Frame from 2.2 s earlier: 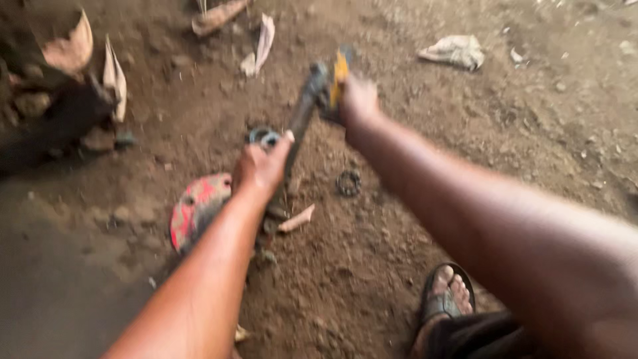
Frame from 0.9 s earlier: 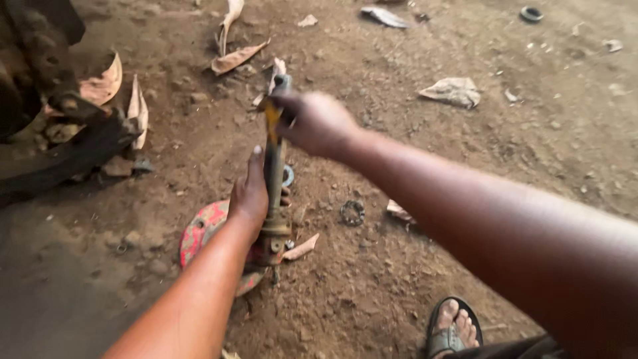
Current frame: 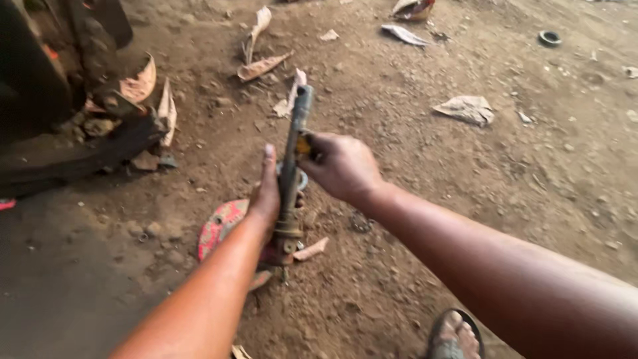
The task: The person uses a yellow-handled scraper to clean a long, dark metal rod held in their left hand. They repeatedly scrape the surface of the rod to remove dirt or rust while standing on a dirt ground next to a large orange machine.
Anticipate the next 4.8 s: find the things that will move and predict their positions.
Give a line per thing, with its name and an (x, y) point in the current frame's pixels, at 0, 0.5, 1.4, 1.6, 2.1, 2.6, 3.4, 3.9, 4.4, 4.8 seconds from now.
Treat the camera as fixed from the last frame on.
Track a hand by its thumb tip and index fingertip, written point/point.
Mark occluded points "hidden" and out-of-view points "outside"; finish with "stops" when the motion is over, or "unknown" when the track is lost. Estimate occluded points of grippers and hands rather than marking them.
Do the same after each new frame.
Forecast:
dark metal rod with red hub: (287, 194) (289, 203) (290, 191) (292, 193) (289, 196) (292, 187) (294, 205) (293, 196) (298, 208) (297, 200)
yellow-handled scraper: (304, 147) (288, 174) (303, 159) (300, 156) (295, 169) (301, 146) (298, 182) (311, 141) (295, 182) (303, 174)
left hand: (266, 156)/(298, 189) (261, 155)/(304, 181) (272, 149)/(298, 181) (276, 150)/(300, 180) (275, 144)/(304, 179) (268, 141)/(302, 180) (278, 143)/(293, 165) (274, 150)/(301, 186) (277, 151)/(298, 181) (277, 156)/(303, 187)
right hand: (292, 168)/(294, 156) (291, 181)/(297, 169) (298, 171)/(303, 167) (298, 163)/(303, 161) (296, 175)/(305, 177) (292, 162)/(308, 159) (298, 193)/(318, 193) (302, 157)/(321, 160) (293, 197)/(307, 193) (301, 187)/(310, 187)

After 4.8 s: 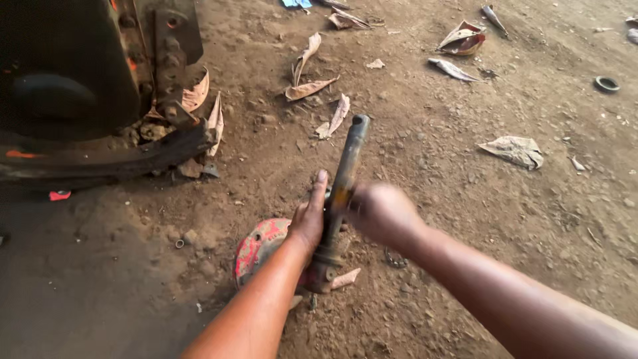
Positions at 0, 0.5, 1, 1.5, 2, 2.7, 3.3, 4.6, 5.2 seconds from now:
dark metal rod with red hub: (332, 221) (330, 217) (328, 222) (327, 223) (323, 235) (324, 217) (322, 218) (329, 216) (332, 215)
yellow-handled scraper: (342, 197) (348, 201) (348, 178) (335, 190) (322, 206) (342, 177) (347, 192) (361, 164) (357, 161)
left hand: (319, 177)/(338, 208) (317, 177)/(326, 201) (311, 181)/(335, 208) (312, 179)/(340, 200) (309, 175)/(338, 205) (310, 174)/(338, 208) (317, 197)/(325, 211) (324, 192)/(332, 207) (319, 174)/(335, 202)
right hand: (340, 210)/(347, 210) (345, 215)/(354, 214) (342, 195)/(354, 202) (329, 200)/(345, 208) (324, 224)/(341, 226) (336, 194)/(342, 195) (340, 209)/(352, 209) (348, 187)/(360, 187) (349, 183)/(354, 183)

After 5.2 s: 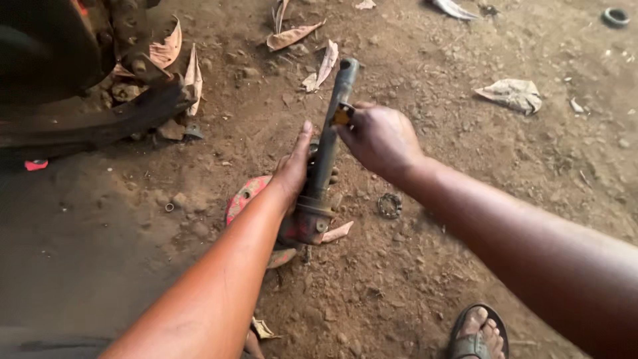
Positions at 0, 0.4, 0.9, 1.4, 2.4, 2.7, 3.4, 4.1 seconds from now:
yellow-handled scraper: (342, 116) (341, 139) (334, 147) (332, 151) (333, 142) (338, 130) (334, 135) (334, 155)
left hand: (303, 132)/(323, 162) (304, 125)/(317, 151) (303, 129)/(308, 138) (297, 132)/(320, 155) (296, 133)/(324, 162) (298, 134)/(325, 163) (296, 132)/(326, 160) (302, 139)/(320, 166)
right hand: (334, 139)/(339, 140) (337, 147)/(335, 145) (331, 163)/(331, 162) (326, 165)/(329, 160) (328, 156)/(329, 155) (336, 140)/(341, 139) (335, 143)/(352, 143) (331, 161)/(343, 159)

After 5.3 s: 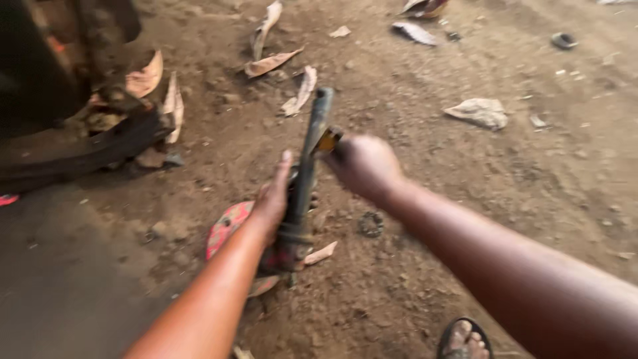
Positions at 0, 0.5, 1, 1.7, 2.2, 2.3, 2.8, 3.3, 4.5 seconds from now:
yellow-handled scraper: (328, 142) (331, 172) (313, 169) (293, 171) (327, 142) (319, 166) (322, 155) (316, 188) (316, 156)
left hand: (283, 157)/(308, 187) (282, 146)/(286, 173) (286, 159)/(304, 186) (281, 151)/(297, 168) (280, 158)/(307, 183) (280, 157)/(309, 187) (279, 160)/(307, 185) (282, 153)/(302, 174) (282, 153)/(306, 185)
right hand: (319, 159)/(340, 166) (329, 178)/(346, 191) (308, 180)/(317, 179) (299, 181)/(311, 178) (316, 158)/(331, 159) (313, 174)/(317, 170) (312, 177)/(325, 175) (318, 191)/(327, 192) (307, 173)/(327, 179)

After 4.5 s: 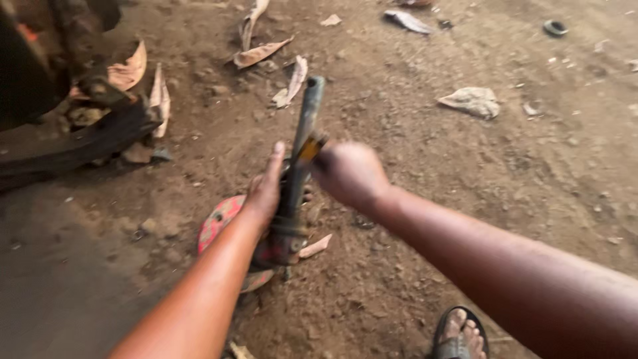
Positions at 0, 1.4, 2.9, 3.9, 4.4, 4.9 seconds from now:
yellow-handled scraper: (311, 149) (295, 202) (306, 155) (302, 169) (303, 157) (309, 181)
left hand: (277, 146)/(301, 179) (272, 145)/(297, 166) (285, 152)/(301, 178) (281, 149)/(300, 177) (283, 146)/(301, 176) (277, 147)/(292, 175)
right hand: (303, 166)/(323, 172) (308, 194)/(309, 196) (298, 170)/(308, 163) (300, 168)/(312, 172) (299, 169)/(314, 171) (306, 181)/(310, 181)

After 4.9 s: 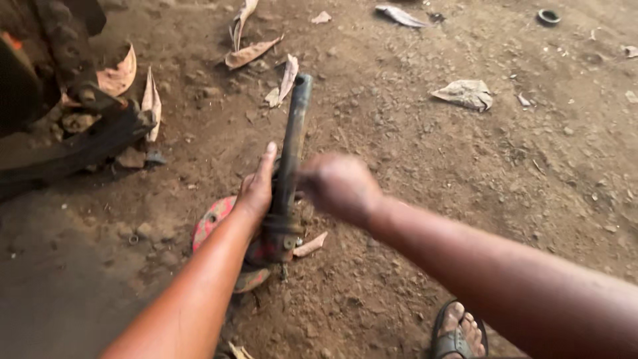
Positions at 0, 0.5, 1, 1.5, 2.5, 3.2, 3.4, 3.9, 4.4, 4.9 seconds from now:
yellow-handled scraper: (302, 179) (292, 171) (306, 141) (279, 157) (272, 151) (286, 146) (311, 99) (289, 148) (291, 144) (323, 125)
left hand: (269, 147)/(286, 175) (270, 148)/(286, 174) (268, 147)/(293, 174) (263, 145)/(286, 163) (254, 141)/(301, 175) (255, 137)/(302, 172) (260, 141)/(298, 170) (260, 142)/(302, 177) (262, 138)/(294, 177) (262, 138)/(298, 174)
right hand: (299, 180)/(303, 180) (292, 181)/(300, 183) (297, 157)/(309, 154) (292, 164)/(305, 169) (285, 156)/(296, 151) (294, 155)/(309, 155) (296, 130)/(305, 132) (290, 157)/(307, 157) (286, 156)/(304, 162) (319, 138)/(332, 144)

